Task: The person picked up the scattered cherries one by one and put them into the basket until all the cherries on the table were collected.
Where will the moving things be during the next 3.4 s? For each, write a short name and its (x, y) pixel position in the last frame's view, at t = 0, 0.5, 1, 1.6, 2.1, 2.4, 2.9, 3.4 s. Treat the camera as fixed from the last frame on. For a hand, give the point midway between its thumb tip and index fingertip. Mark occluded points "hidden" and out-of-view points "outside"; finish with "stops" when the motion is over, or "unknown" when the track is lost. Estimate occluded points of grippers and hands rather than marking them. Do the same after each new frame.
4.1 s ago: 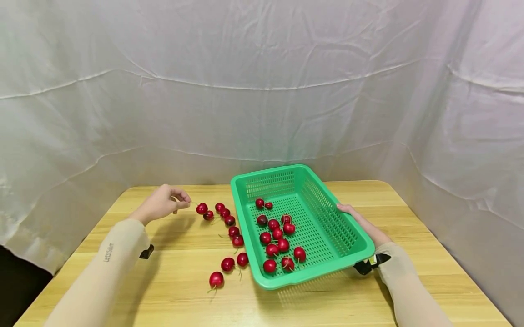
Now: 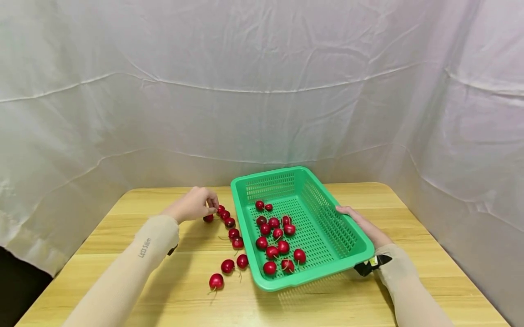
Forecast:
dark red cherry: (208, 218) hidden hidden hidden (198, 219) (202, 213) (214, 203) hidden
red cherry: (220, 210) (221, 209) (217, 211) (211, 214) (211, 211) (215, 205) (226, 193) hidden
left hand: (218, 210) (218, 219) (211, 220) (208, 219) (209, 213) (212, 206) (222, 194) unknown

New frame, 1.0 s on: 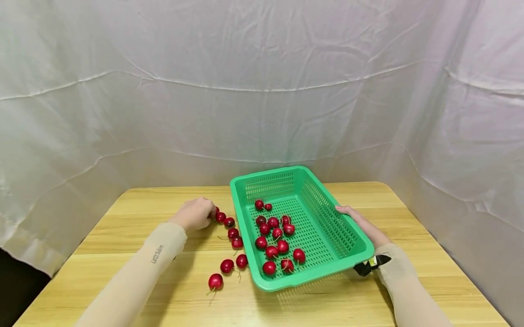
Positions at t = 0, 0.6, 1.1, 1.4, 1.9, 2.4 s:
dark red cherry: hidden hidden (197, 219) (201, 213) (213, 203) hidden
red cherry: (216, 211) (210, 214) (210, 211) (214, 205) (225, 193) hidden
left hand: (210, 220) (207, 219) (208, 213) (211, 205) (221, 193) unknown

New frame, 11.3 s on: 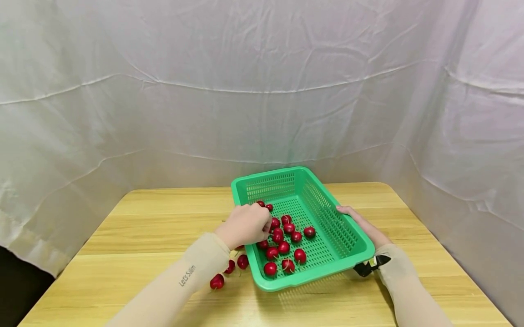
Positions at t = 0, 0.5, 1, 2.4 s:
left hand: (265, 233) (249, 210) (228, 208) (223, 221)

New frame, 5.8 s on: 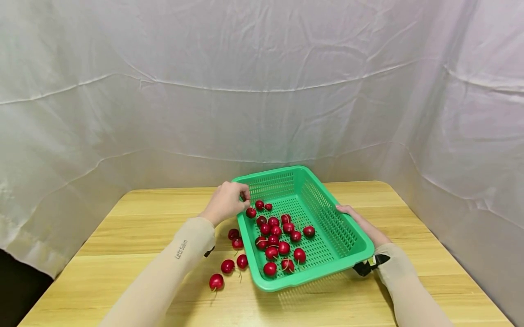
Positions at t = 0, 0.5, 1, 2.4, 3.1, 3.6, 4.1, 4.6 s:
red cherry: (233, 234) (233, 234) (233, 234) (232, 232) (225, 217) (228, 197) (250, 193) (266, 199)
left hand: (250, 203) (251, 203) (234, 205) (223, 238) (216, 219) (218, 200) (240, 195) (256, 198)

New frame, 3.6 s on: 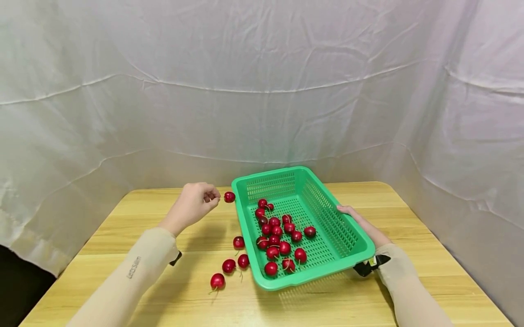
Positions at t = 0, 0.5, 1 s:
red cherry: (229, 197) (251, 193) (267, 199)
left hand: (219, 200) (241, 195) (257, 198)

